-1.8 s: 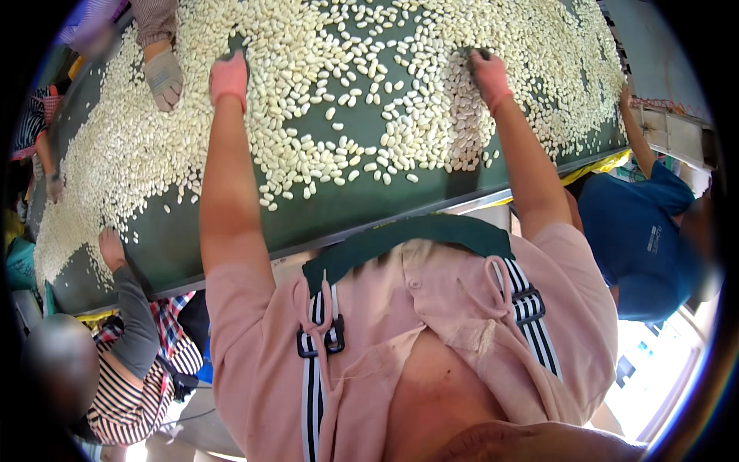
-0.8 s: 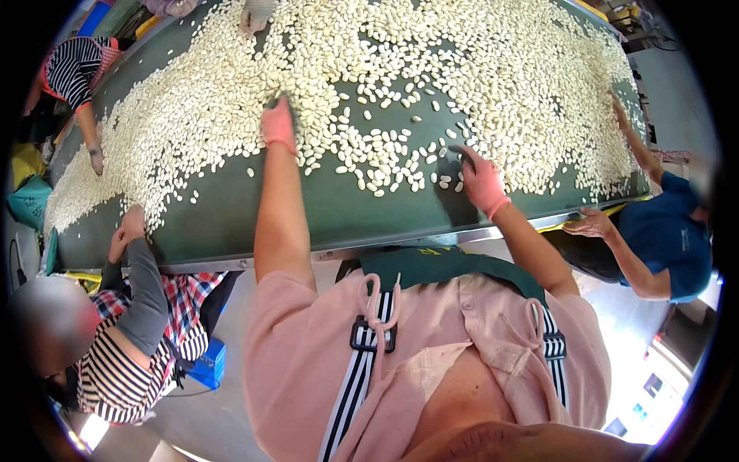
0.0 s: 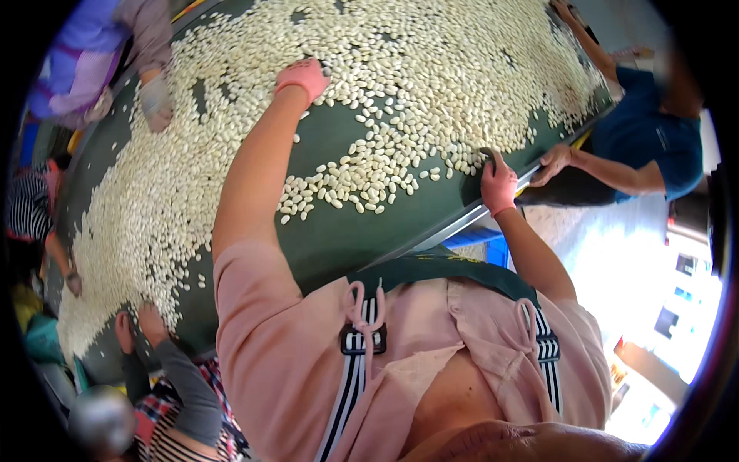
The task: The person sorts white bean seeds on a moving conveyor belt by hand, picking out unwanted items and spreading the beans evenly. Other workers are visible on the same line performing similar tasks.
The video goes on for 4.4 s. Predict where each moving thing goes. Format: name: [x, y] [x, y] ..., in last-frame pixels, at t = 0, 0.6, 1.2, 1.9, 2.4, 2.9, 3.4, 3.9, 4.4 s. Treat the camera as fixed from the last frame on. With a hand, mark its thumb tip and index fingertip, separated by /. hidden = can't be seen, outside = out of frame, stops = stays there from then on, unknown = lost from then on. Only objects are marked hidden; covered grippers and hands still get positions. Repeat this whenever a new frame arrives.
spread of white beans: [329, 92] [339, 97] [303, 107] [265, 145] [209, 220] [184, 182] [211, 138] [226, 168] [222, 209]
left hand: [325, 74]/[311, 70] [217, 65]/[221, 65] [208, 105]/[205, 102] [214, 173]/[201, 161] [314, 222]/[298, 202] [191, 217]/[172, 213] [149, 141]/[139, 143] [145, 176]/[126, 176] [242, 221]/[222, 194]
right hand: [491, 162]/[486, 151] [474, 178]/[471, 164] [453, 184]/[451, 172] [431, 185]/[432, 173] [328, 215]/[317, 227] [271, 233]/[274, 231] [316, 149]/[321, 142] [313, 147]/[321, 145] [331, 147]/[335, 148]

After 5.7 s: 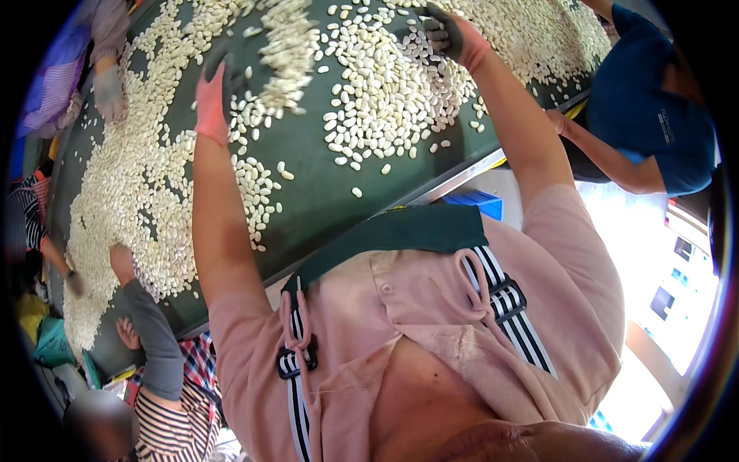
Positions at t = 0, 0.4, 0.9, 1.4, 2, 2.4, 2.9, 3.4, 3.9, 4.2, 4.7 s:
spread of white beans: [335, 92] [318, 111] [260, 139] [198, 185] [184, 192] [178, 169] [170, 143] [176, 135] [211, 149] [186, 175] [209, 191]
handful of white beans: [436, 37] hidden hidden hidden [259, 178] hidden hidden hidden hidden hidden [245, 121]
left hand: [220, 63]/[213, 55] [241, 149]/[219, 139] [192, 246]/[185, 238] [219, 191]/[198, 188] [190, 179]/[187, 172] [147, 147]/[145, 139] [126, 143]/[134, 138] [174, 94]/[185, 91] [143, 157]/[143, 150] [193, 183]/[178, 162] [119, 231]/[125, 223]
right hand: [433, 8]/[422, 16] [413, 85]/[417, 78] [366, 87]/[376, 79] [376, 86]/[385, 75] [240, 162]/[247, 173] [221, 100]/[233, 111] [247, 106]/[250, 96] [258, 106]/[261, 94] [255, 103]/[264, 95] [226, 68]/[239, 58] [230, 90]/[227, 103]

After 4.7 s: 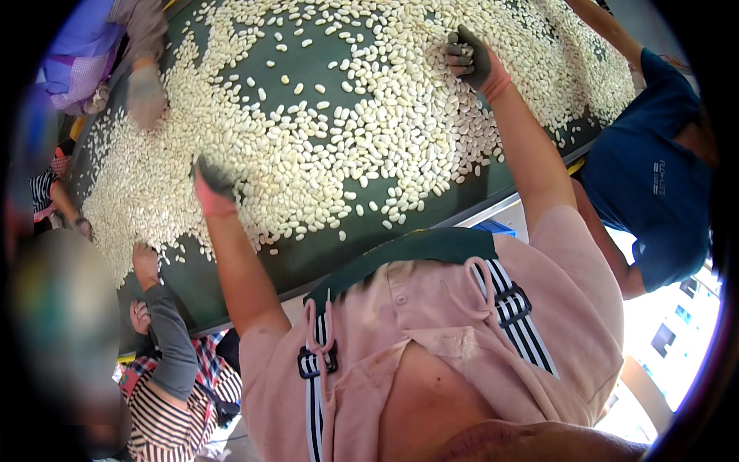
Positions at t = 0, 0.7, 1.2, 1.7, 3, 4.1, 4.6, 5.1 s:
spread of white beans: [358, 127] [287, 170] [218, 185] [221, 168] [257, 141] [207, 192] [156, 218] [159, 187]
handful of white beans: [460, 58] hidden hidden hidden [332, 257] hidden hidden hidden
left hand: [202, 158]/[209, 152] [213, 228]/[212, 223] [216, 196]/[215, 188] [211, 154]/[214, 152] [182, 178]/[158, 176] [209, 266]/[196, 254] [162, 268]/[156, 260] [152, 191]/[145, 176]
right hand: [452, 28]/[449, 36] [411, 67]/[411, 78] [310, 157]/[311, 152] [350, 106]/[353, 90] [326, 230]/[324, 251] [358, 283]/[358, 273] [240, 212]/[241, 197] [246, 206]/[245, 194]

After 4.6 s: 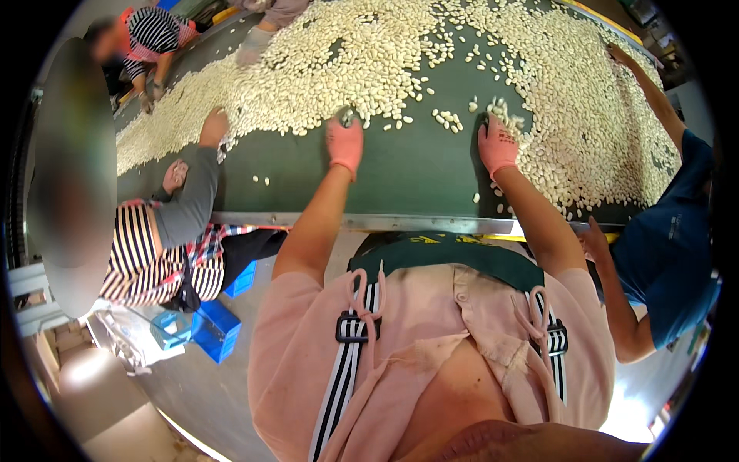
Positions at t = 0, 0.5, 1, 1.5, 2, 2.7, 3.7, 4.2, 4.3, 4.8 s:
spread of white beans: [393, 75] [394, 64] [406, 77] [411, 99] [394, 90] [367, 100] [353, 117] [334, 112] [330, 111] [321, 109]
left hand: [356, 115]/[347, 107] [408, 56]/[400, 44] [405, 16]/[403, 17] [397, 7]/[392, 1] [392, 103]/[397, 73] [293, 90]/[284, 79] [271, 121]/[272, 112] [248, 120]/[252, 111] [248, 121]/[252, 113] [237, 124]/[241, 115]
right hand: [481, 128]/[486, 120] [489, 128]/[493, 120] [491, 135]/[496, 127] [491, 135]/[496, 129] [493, 130]/[499, 125] [454, 103]/[468, 99] [449, 96]/[466, 90] [413, 64]/[424, 67] [414, 66]/[426, 66] [411, 56]/[410, 60]

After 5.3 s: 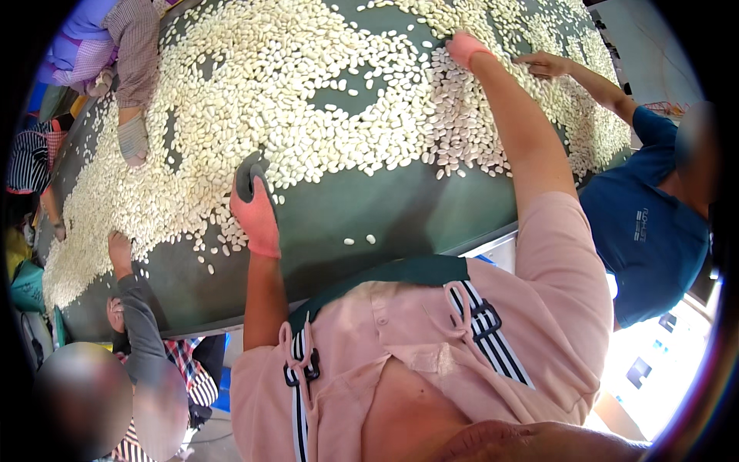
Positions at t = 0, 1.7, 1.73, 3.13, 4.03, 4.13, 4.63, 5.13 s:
spread of white beans: [323, 104] [239, 177] [240, 176] [237, 189] [218, 210] [215, 211] [192, 207] [154, 228]
left hand: [257, 176]/[254, 160] [217, 159]/[214, 150] [214, 156]/[213, 146] [164, 154]/[174, 154] [249, 201]/[249, 187] [246, 201]/[250, 190] [242, 225]/[244, 206] [201, 249]/[214, 249]
right hand: [450, 48]/[458, 44] [337, 147]/[325, 145] [336, 150]/[324, 148] [304, 40]/[313, 53] [279, 211]/[287, 205] [276, 213]/[286, 203] [255, 175]/[268, 164] [211, 208]/[219, 197]

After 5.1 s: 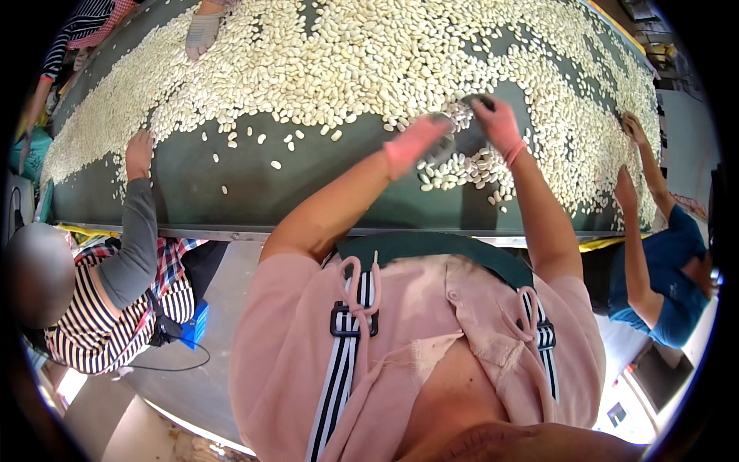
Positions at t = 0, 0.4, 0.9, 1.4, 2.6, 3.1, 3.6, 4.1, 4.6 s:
spread of white beans: [369, 75] [334, 83] [320, 81] [313, 86] [287, 84] [278, 78] [265, 84] [268, 80] [220, 99]
left hand: [451, 126]/[452, 138] [416, 128]/[416, 111] [336, 103]/[335, 90] [342, 98]/[336, 89] [307, 105]/[306, 92] [288, 86]/[292, 76] [290, 123]/[295, 108] [289, 98]/[303, 86] [223, 117]/[226, 108]
right hand: [472, 103]/[470, 102] [444, 79]/[440, 75] [350, 70]/[358, 65] [363, 52]/[371, 65] [346, 101]/[353, 100] [334, 61]/[346, 58] [331, 54]/[343, 48] [344, 44]/[359, 42] [282, 65]/[278, 73]

